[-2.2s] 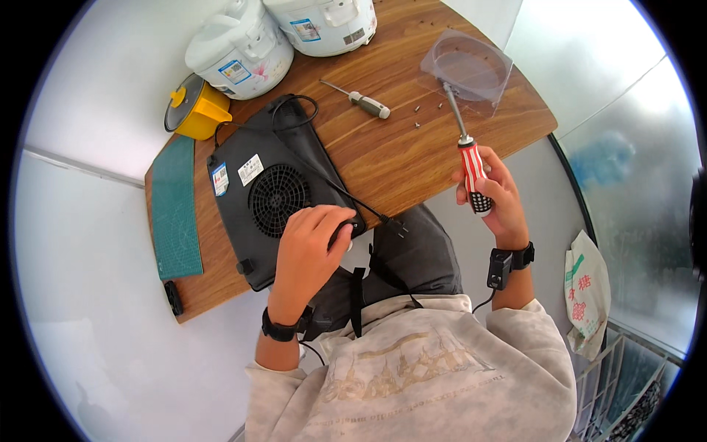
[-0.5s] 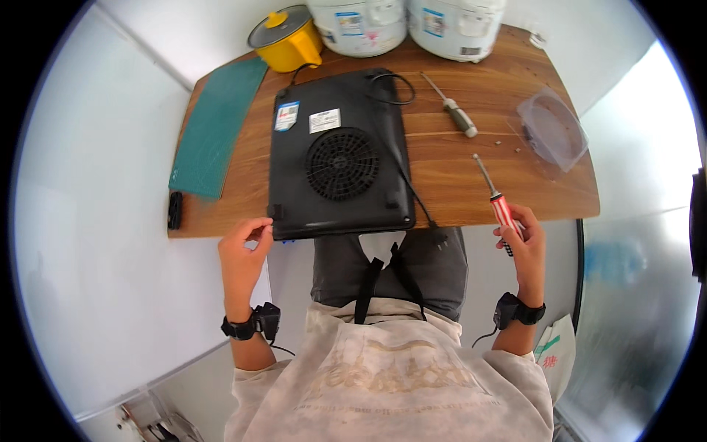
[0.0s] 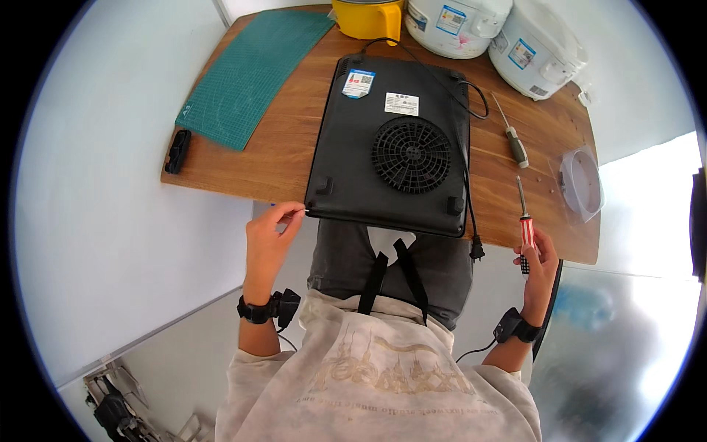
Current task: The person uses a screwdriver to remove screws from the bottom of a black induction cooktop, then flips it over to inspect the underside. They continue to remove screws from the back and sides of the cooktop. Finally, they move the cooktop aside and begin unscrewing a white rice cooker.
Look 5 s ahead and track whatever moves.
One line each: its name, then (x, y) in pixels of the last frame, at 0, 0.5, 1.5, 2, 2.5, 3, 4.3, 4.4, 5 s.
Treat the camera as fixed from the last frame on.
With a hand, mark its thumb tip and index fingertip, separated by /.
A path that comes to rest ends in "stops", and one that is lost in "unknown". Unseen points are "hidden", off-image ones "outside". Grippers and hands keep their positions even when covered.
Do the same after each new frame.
stars-and-stripes screwdriver: (527, 235) (502, 232) (500, 233) (501, 231) (498, 235) (498, 240) (215, 304) (214, 302) (203, 300)
small metal screw: (306, 211) (290, 209) hidden hidden (295, 211) (295, 211) (295, 211) (295, 211) (284, 256)
left hand: (301, 214)/(299, 207) (282, 214)/(278, 208) (287, 216)/(285, 209) (290, 213)/(290, 206) (286, 217)/(283, 208) (281, 222)/(280, 220) (254, 278)/(269, 285) stops
right hand: (527, 244)/(529, 228) (501, 242)/(504, 224) (501, 244)/(503, 227) (502, 241)/(504, 225) (498, 244)/(501, 228) (496, 253)/(501, 232) (221, 306)/(210, 294) (219, 303)/(209, 291) (210, 304)/(196, 290)

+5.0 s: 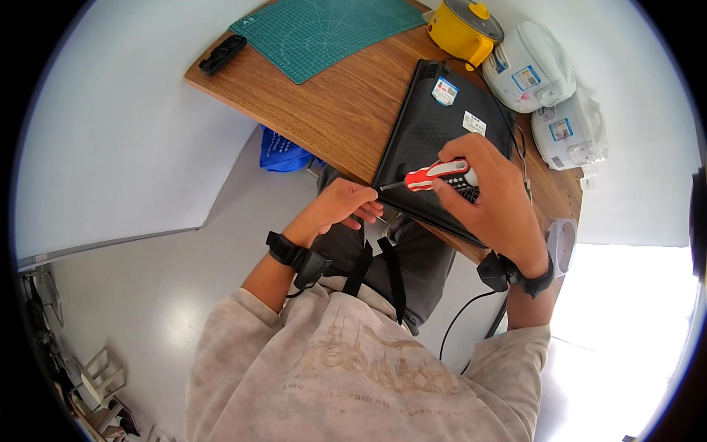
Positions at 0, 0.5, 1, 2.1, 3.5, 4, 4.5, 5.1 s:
stars-and-stripes screwdriver: (431, 177) (406, 175) (396, 187) (405, 190) (413, 191) (399, 193) (410, 192) (409, 200)
left hand: (375, 191)/(378, 207) (369, 198)/(371, 211) (362, 201)/(365, 214) (367, 206)/(370, 220) (374, 205)/(379, 214) stops
right hand: (442, 186)/(447, 158) (414, 177)/(420, 147) (408, 191)/(412, 163) (418, 200)/(420, 168) (413, 199)/(422, 167) (400, 205)/(408, 169) (421, 200)/(426, 162) (406, 212)/(424, 167)

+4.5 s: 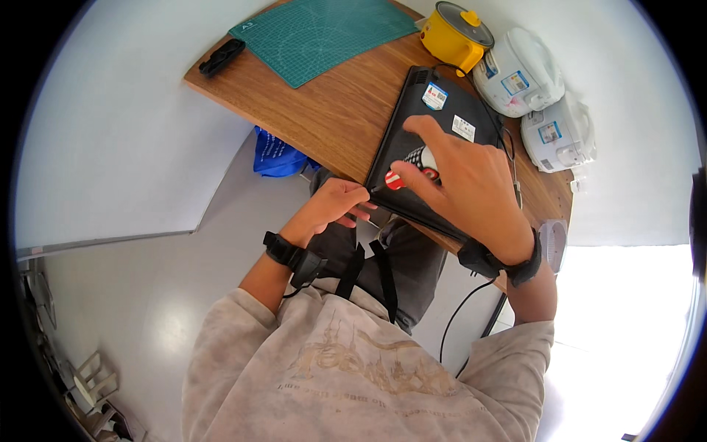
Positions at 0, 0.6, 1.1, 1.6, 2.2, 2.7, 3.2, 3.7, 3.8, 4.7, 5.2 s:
black induction cooktop: (436, 149) (436, 149) (436, 149) (436, 149) (436, 149) (436, 149) (436, 149) (436, 149) (436, 149) (569, 173) (556, 169)
stars-and-stripes screwdriver: (404, 172) (401, 175) (408, 167) (417, 170) (514, 205) (541, 262) (539, 240) stops
right hand: (415, 173)/(419, 140) (402, 180)/(418, 140) (417, 171)/(428, 136) (433, 178)/(446, 151) (552, 207)/(558, 197) (579, 262)/(583, 264) (587, 251)/(592, 248) (598, 231)/(598, 229) (595, 224)/(593, 221) (599, 240)/(599, 234) (592, 243)/(594, 241)

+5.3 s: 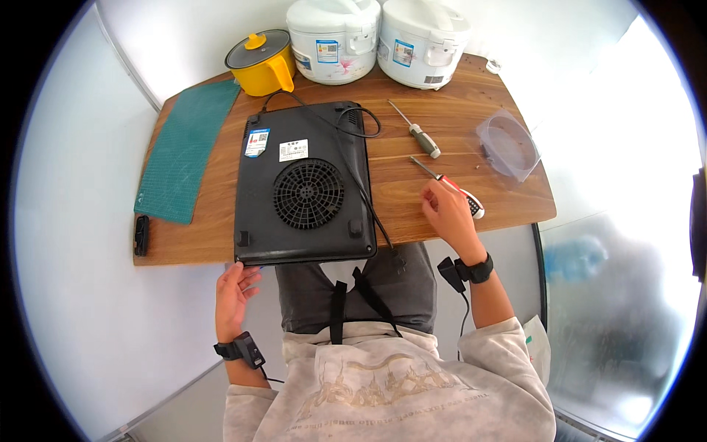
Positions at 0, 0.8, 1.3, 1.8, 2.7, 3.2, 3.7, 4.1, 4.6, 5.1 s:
black induction cooktop: (303, 182) (286, 197) (243, 234) (235, 242) (255, 193) (266, 169) (278, 170) (270, 191) (274, 191) (273, 197)
black power cord with plug: (397, 260) (380, 263) (400, 233) (386, 223) (373, 180) (372, 186) (361, 225) stops
small metal screw: (455, 163) (455, 163) hidden hidden hidden hidden hidden (398, 216) (353, 227) (329, 225)
left hand: (238, 263)/(248, 264) (272, 268)/(292, 273) (205, 296)/(227, 288) (205, 296)/(215, 289) (196, 226)/(198, 218) (200, 191)/(191, 180) (314, 178)/(310, 150) (331, 223)/(327, 182) (328, 232)/(325, 197) (319, 234)/(315, 201)
right hand: (426, 202)/(427, 196) (369, 269)/(378, 255) (383, 239)/(388, 233) (362, 235)/(366, 227) (356, 188)/(352, 172) (361, 187)/(360, 166) (405, 203)/(406, 188) (403, 219)/(405, 215) (357, 226)/(360, 225) (330, 223)/(335, 224)

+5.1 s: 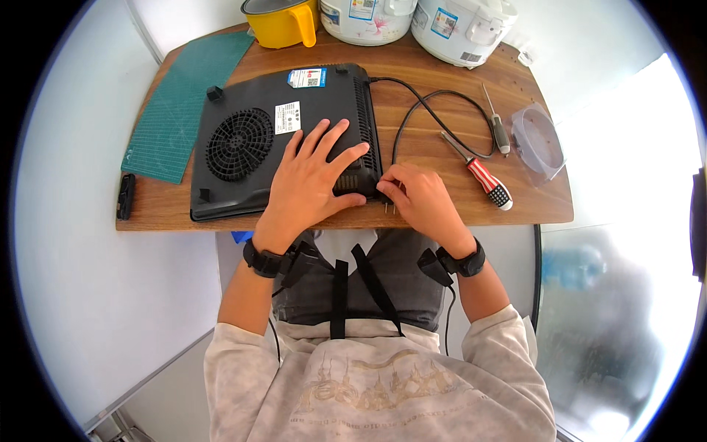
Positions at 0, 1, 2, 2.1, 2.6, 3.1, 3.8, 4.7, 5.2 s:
stars-and-stripes screwdriver: (484, 178) (484, 178) (484, 178) (484, 178) (484, 178) (484, 178) (484, 178) (479, 177) (521, 178)
small metal screw: (379, 186) (372, 191) hidden hidden (380, 195) (377, 197) (372, 200) (370, 192) (370, 192)
right hand: (382, 184)/(387, 186) (372, 190)/(377, 189) (383, 191)/(390, 191) (383, 194)/(392, 195) (386, 198)/(390, 199) (379, 194)/(387, 197) (383, 212)/(377, 207) (478, 199)/(490, 179) (510, 197)/(524, 176)

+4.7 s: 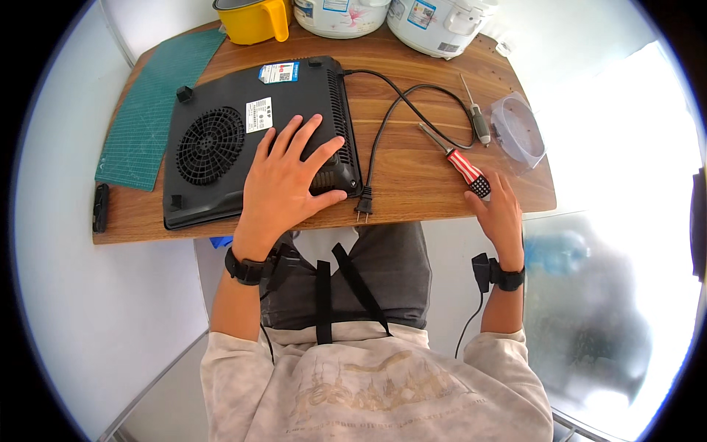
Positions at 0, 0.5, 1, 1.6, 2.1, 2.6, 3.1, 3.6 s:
stars-and-stripes screwdriver: (465, 168) (511, 180) (392, 163) (355, 144) (350, 155) (359, 151) (343, 159) (342, 169)
left hand: (338, 193)/(339, 141) (344, 204)/(342, 149) (327, 206)/(323, 154) (323, 202)/(317, 151) (325, 200)/(316, 153) (333, 200)/(328, 152) (332, 197)/(322, 153) (331, 198)/(329, 151)
right hand: (473, 191)/(485, 169) (520, 187)/(532, 163) (386, 159)/(406, 133) (330, 147)/(357, 103) (320, 166)/(333, 104) (346, 153)/(356, 90) (345, 159)/(338, 115) (338, 177)/(322, 131)

